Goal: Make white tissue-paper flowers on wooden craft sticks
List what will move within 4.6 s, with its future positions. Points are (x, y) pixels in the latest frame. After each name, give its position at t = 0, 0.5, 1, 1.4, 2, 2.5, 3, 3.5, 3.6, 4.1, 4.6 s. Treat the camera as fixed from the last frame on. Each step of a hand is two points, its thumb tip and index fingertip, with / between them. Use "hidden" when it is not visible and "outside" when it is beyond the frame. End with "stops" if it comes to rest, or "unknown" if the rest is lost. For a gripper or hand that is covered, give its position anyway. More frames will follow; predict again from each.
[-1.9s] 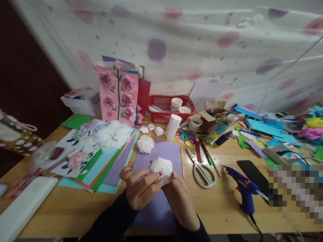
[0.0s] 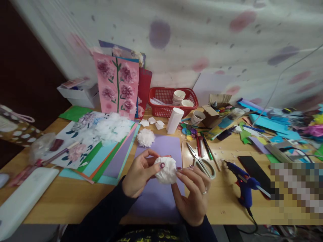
white layered tissue-paper piece: (166, 170) (163, 171) (163, 176) (161, 176) stops
blue hot glue gun: (243, 181) (244, 174) (244, 167) (190, 146) (185, 149) (185, 150) (184, 150) (183, 148) (184, 148) stops
left hand: (168, 164)/(157, 159) (166, 166)/(159, 161) (166, 172)/(163, 165) (164, 173)/(163, 166) stops

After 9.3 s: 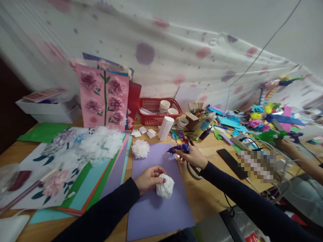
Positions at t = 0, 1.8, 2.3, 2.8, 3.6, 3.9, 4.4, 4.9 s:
blue hot glue gun: (181, 149) (226, 164) (226, 164) (226, 164) (226, 164) (226, 164) (226, 164) hidden
long translucent glue stick: hidden hidden hidden (305, 131) (276, 199) (276, 199) (280, 181) hidden
right hand: (175, 150)/(179, 157) (167, 103)/(168, 106) unknown

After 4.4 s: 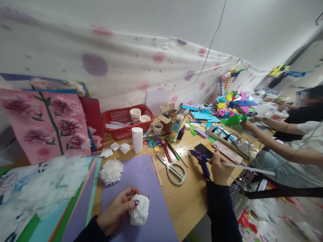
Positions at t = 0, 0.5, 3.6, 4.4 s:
white layered tissue-paper piece: (139, 210) (139, 210) (149, 208) (122, 219)
blue hot glue gun: (201, 160) hidden (164, 164) (158, 165)
long translucent glue stick: (242, 167) hidden (194, 155) (192, 152)
left hand: (140, 201)/(139, 197) (139, 202)/(138, 196) (147, 204)/(157, 184) (124, 213)/(130, 203)

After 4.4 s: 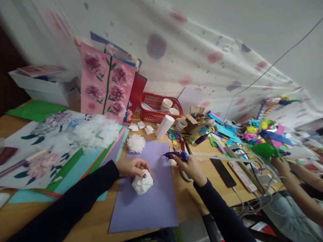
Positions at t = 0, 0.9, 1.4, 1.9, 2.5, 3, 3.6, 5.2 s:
white layered tissue-paper piece: (143, 182) (187, 182) (200, 167) (170, 165) (136, 183) (137, 182) (137, 182) (138, 180)
long translucent glue stick: (220, 158) (220, 157) (232, 153) (223, 156) (217, 154) (218, 156) (219, 158) (223, 165)
left hand: (147, 178)/(149, 174) (187, 175)/(196, 154) (201, 163)/(202, 160) (173, 164)/(180, 155) (140, 180)/(145, 176) (140, 179)/(146, 176) (141, 179)/(146, 175) (143, 177)/(146, 174)

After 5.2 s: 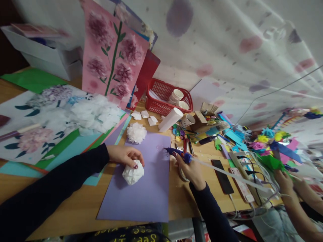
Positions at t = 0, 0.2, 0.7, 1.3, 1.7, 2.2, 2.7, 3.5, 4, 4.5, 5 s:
long translucent glue stick: (230, 175) (230, 176) (227, 174) (225, 177) (227, 182) (225, 181) (226, 183) (223, 186) (221, 183) (224, 173) hidden
right hand: (175, 154)/(179, 165) (175, 154)/(179, 164) (173, 152)/(179, 163) (173, 153)/(178, 162) (173, 156)/(179, 166) (173, 155)/(179, 165) (173, 158)/(178, 167) (171, 159)/(177, 168) (170, 159)/(177, 168) (172, 154)/(176, 164) unknown

